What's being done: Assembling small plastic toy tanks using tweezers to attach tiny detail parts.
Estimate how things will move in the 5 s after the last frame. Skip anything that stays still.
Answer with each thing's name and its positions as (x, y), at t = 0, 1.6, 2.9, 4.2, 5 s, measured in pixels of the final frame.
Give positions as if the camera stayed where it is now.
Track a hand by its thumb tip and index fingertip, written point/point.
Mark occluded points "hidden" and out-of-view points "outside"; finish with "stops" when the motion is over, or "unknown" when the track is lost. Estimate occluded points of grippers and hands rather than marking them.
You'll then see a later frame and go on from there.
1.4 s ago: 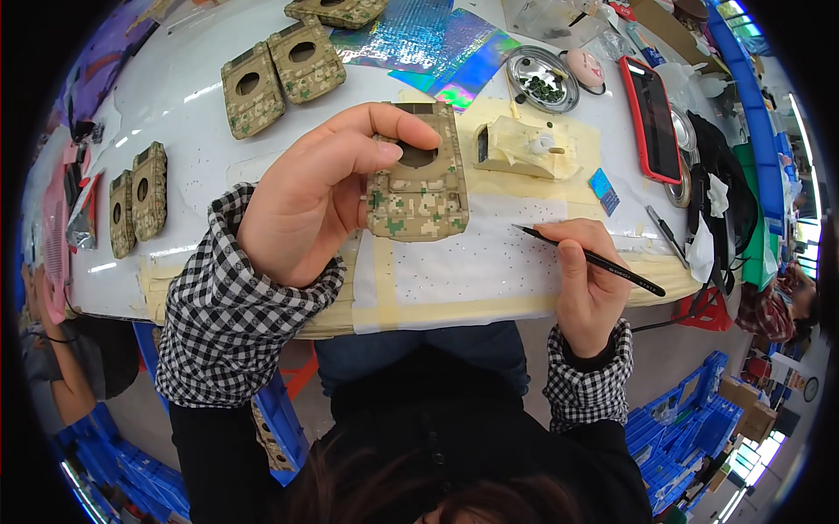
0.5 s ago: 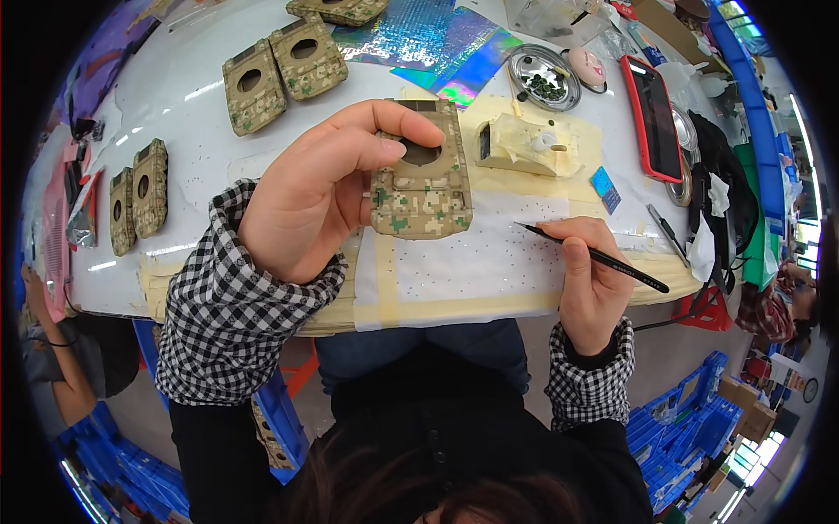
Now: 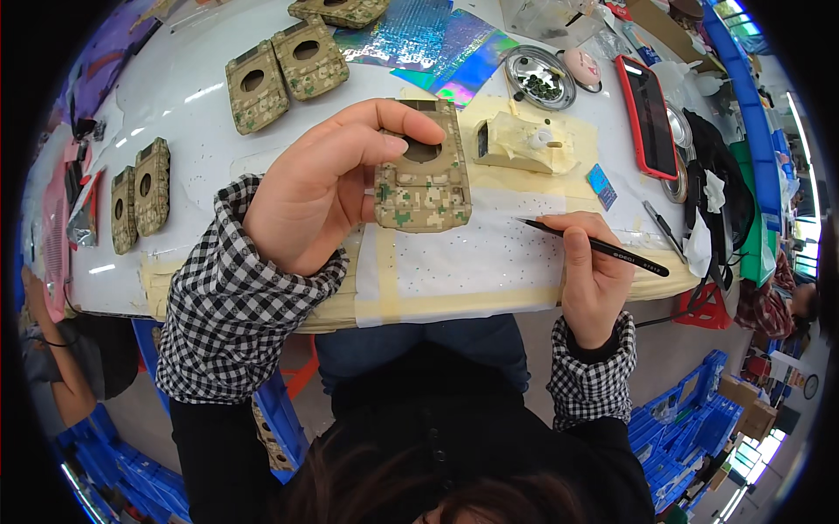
black tweezers: (596, 245) (594, 244) (595, 244) (588, 173) (575, 185)
right hand: (565, 228)/(553, 223) (561, 226)/(549, 222) (564, 227)/(551, 223) (495, 183)/(482, 165) (480, 202)/(474, 174)

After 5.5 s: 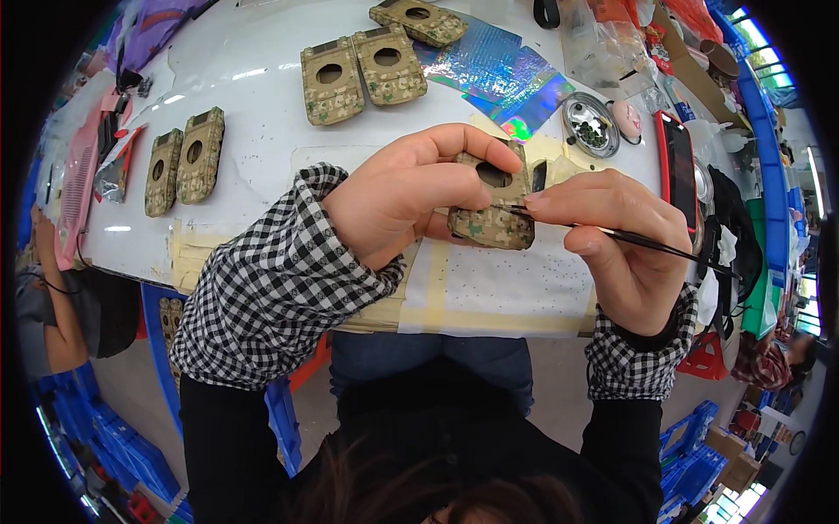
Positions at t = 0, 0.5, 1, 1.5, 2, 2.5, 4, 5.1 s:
black tweezers: (621, 234) (620, 233) (618, 236) (616, 242) (614, 241) (614, 237) (685, 247) (634, 237)
right hand: (549, 237)/(546, 207) (552, 233)/(549, 208) (547, 240)/(548, 208) (539, 248)/(542, 215) (542, 244)/(544, 210) (545, 238)/(546, 209) (656, 197)/(665, 186) (603, 192)/(618, 184)

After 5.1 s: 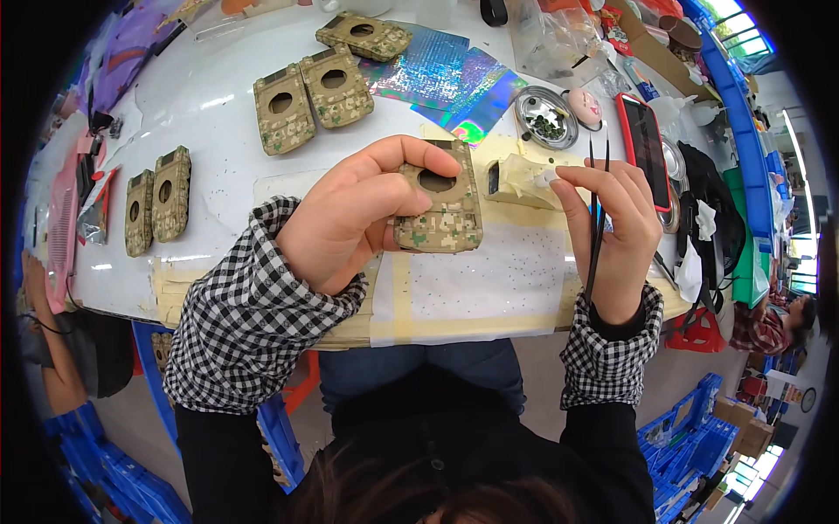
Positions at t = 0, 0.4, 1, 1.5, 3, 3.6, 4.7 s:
black tweezers: (598, 225) (599, 230) (597, 237) (577, 234) (592, 218) (629, 269) (686, 237)
thin wooden glue applicator stick: (556, 177) (559, 180) (523, 205) (507, 207) (558, 173) (548, 180) (548, 180)
right hand: (560, 185)/(574, 175) (566, 188)/(578, 180) (541, 207)/(550, 196) (514, 205)/(529, 196) (568, 176)/(585, 166) (594, 250)/(607, 222) (684, 207)/(679, 205)

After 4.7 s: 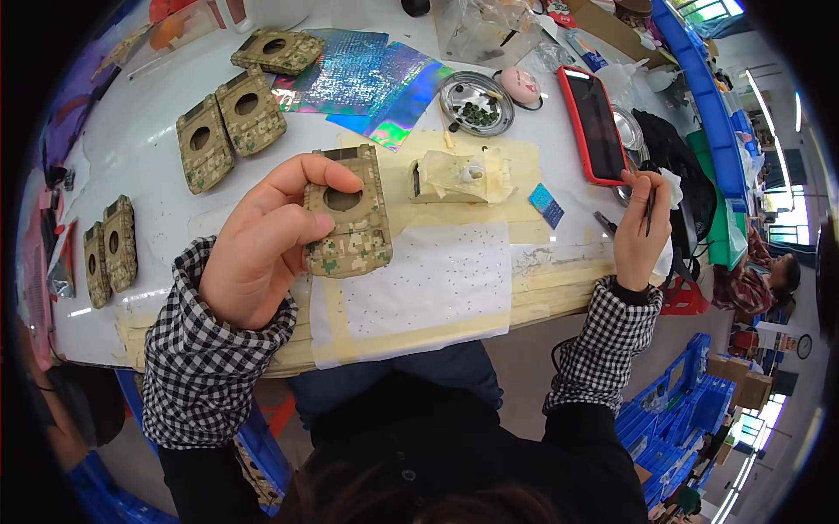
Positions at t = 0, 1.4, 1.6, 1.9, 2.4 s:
black tweezers: (650, 210) (573, 269) stops
right hand: (645, 178)/(639, 177) (534, 265)/(526, 252) (541, 260)/(527, 253) stops

